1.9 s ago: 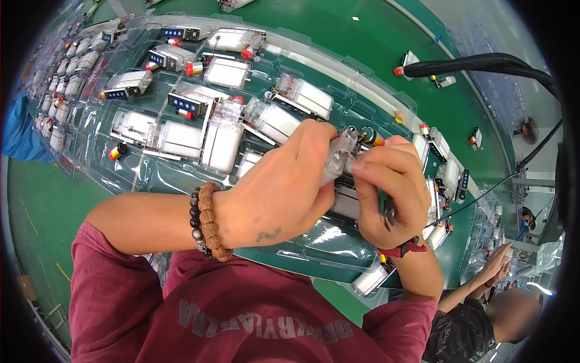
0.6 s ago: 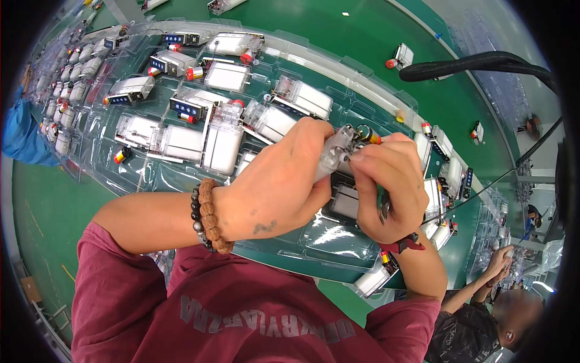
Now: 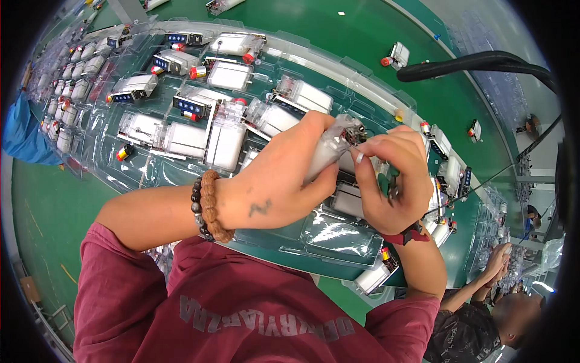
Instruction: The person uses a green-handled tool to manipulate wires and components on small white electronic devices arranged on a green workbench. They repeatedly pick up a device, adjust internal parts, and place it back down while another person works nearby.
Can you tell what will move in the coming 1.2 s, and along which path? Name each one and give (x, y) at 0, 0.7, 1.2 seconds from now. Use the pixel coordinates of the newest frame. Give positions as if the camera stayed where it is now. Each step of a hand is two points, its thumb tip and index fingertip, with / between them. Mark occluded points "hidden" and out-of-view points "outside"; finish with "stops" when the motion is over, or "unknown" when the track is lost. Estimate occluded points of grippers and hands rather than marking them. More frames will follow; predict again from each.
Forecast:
green-handled cutting pliers: (388, 184) (400, 222) (424, 205)
white device with clear casing: (332, 148) (343, 159) (337, 167)
left hand: (327, 170)/(335, 128) (334, 185)/(342, 132) (339, 199)/(350, 147)
right hand: (358, 153)/(367, 144) (363, 188)/(373, 183) (385, 178)/(407, 169)

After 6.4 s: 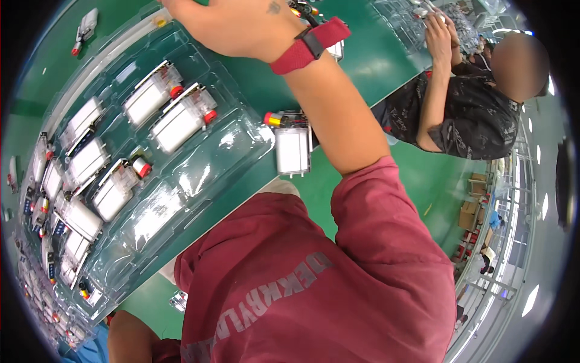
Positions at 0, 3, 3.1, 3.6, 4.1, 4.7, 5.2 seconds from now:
green-handled cutting pliers: hidden (192, 14) (191, 16) (191, 15) (203, 20) (220, 27) outside
white device with clear casing: (87, 26) (87, 26) (87, 26) (87, 26) (87, 26) (67, 54) (64, 81)
right hand: outside (169, 21)/(171, 17) (168, 23)/(170, 18) (172, 24)/(173, 17) (202, 5)/(186, 3) (193, 33)/(175, 25) (164, 32)/outside

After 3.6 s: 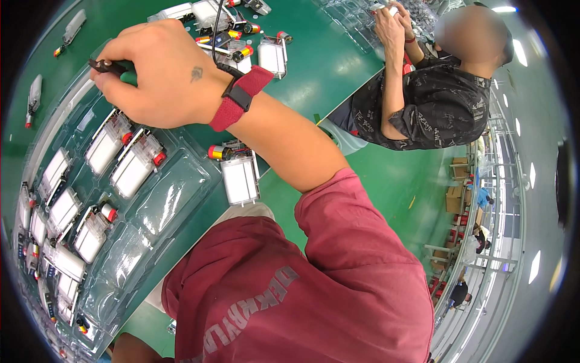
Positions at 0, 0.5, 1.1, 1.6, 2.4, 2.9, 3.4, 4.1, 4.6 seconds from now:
green-handled cutting pliers: (118, 69) (125, 74) (136, 81) (109, 69) (108, 122) (108, 117) (106, 134) (123, 169) (120, 191)
white device with clear casing: (34, 95) (34, 95) (33, 101) (27, 152) (85, 178) (73, 191) (77, 194) (85, 192) (75, 198)
right hand: (101, 83)/(104, 73) (123, 60)/(110, 59) (119, 89)/(102, 86) (89, 101)/(51, 66) (88, 158)/(68, 90) (99, 148)/(69, 138) (95, 159)/(76, 145) (124, 171)/(79, 181) (123, 185)/(79, 192)

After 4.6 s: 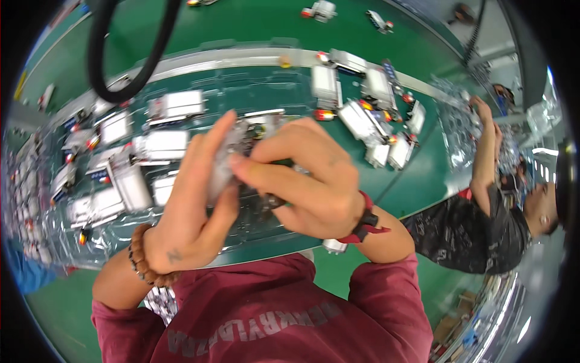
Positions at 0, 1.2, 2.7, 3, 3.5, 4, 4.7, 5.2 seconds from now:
green-handled cutting pliers: (276, 191) (294, 192) (302, 192) (306, 186) (319, 188) (305, 191) (312, 192) (309, 198)
white device with clear casing: (228, 162) (246, 157) (245, 171) stops
left hand: (223, 189)/(231, 118) (229, 191)/(238, 107) (243, 199)/(230, 137) (248, 199)/(227, 146) (244, 198)/(231, 144) (245, 197)/(230, 151) (246, 201)/(230, 146) (245, 197)/(228, 144)
right hand: (270, 183)/(241, 163) (277, 180)/(252, 165) (326, 200)/(300, 164) (295, 186)/(283, 166) (331, 180)/(311, 161) (282, 210)/(280, 187) (318, 189)/(300, 172) (286, 208)/(277, 188)

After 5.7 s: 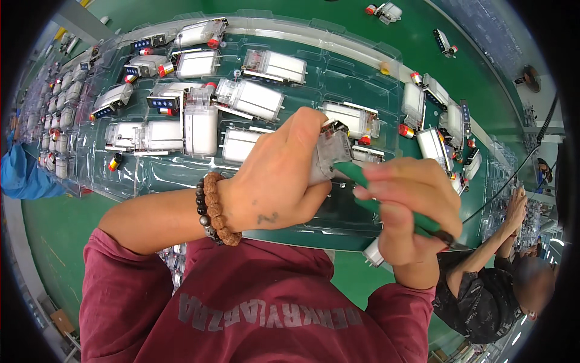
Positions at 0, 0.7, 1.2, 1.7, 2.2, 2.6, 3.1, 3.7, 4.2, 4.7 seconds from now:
green-handled cutting pliers: (397, 207) (394, 203) (409, 194) (396, 202) (400, 189) (405, 190) (404, 193) (403, 191) (398, 198) (403, 193)
white device with clear casing: (327, 154) (324, 152) (323, 150) (325, 150) (324, 150) (322, 151) (322, 147) (321, 147) (319, 144) (321, 148)
left hand: (316, 177)/(323, 128) (315, 174)/(321, 125) (313, 172)/(320, 122) (315, 171)/(322, 120) (314, 171)/(317, 126) (313, 174)/(319, 125) (311, 171)/(316, 124) (310, 167)/(323, 117) (312, 169)/(318, 125) (313, 165)/(328, 116)
right hand: (370, 200)/(371, 185) (368, 186)/(365, 173) (399, 178)/(389, 168) (364, 188)/(361, 174) (389, 173)/(379, 164) (398, 176)/(387, 166) (381, 173)/(376, 162) (391, 179)/(375, 164) (368, 186)/(370, 173) (383, 180)/(380, 167)

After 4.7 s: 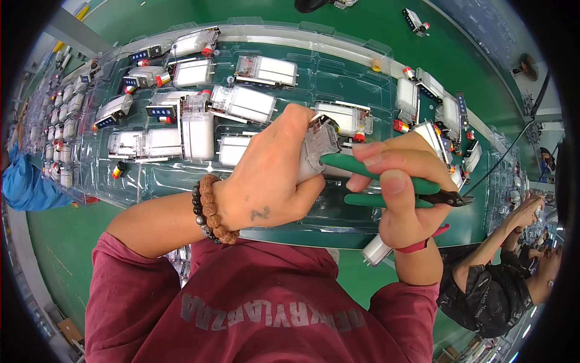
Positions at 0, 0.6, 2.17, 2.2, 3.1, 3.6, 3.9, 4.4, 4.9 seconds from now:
green-handled cutting pliers: (394, 185) (394, 183) hidden hidden (394, 151) (418, 167) (426, 175) (410, 185) (436, 171)
white device with clear casing: (316, 148) (320, 141) outside stops
white device with clear casing: (472, 156) (472, 156) (466, 153) (467, 153) (325, 91) (313, 125) (323, 131) (329, 143) (333, 147)
left hand: (308, 165)/(319, 115) (307, 161)/(308, 119) (259, 3)/outside (257, 8)/outside (358, 115)/(354, 100) (328, 144)/(338, 105) (333, 158)/(337, 109) (330, 176)/(339, 122) (336, 181)/(354, 162)
right hand: (374, 173)/(370, 161) (362, 173)/(361, 159) (467, 148)/(477, 155) (467, 149)/(475, 156) (348, 155)/(357, 80) (366, 147)/(380, 117) (369, 153)/(383, 128) (354, 164)/(361, 145) (377, 152)/(396, 140)

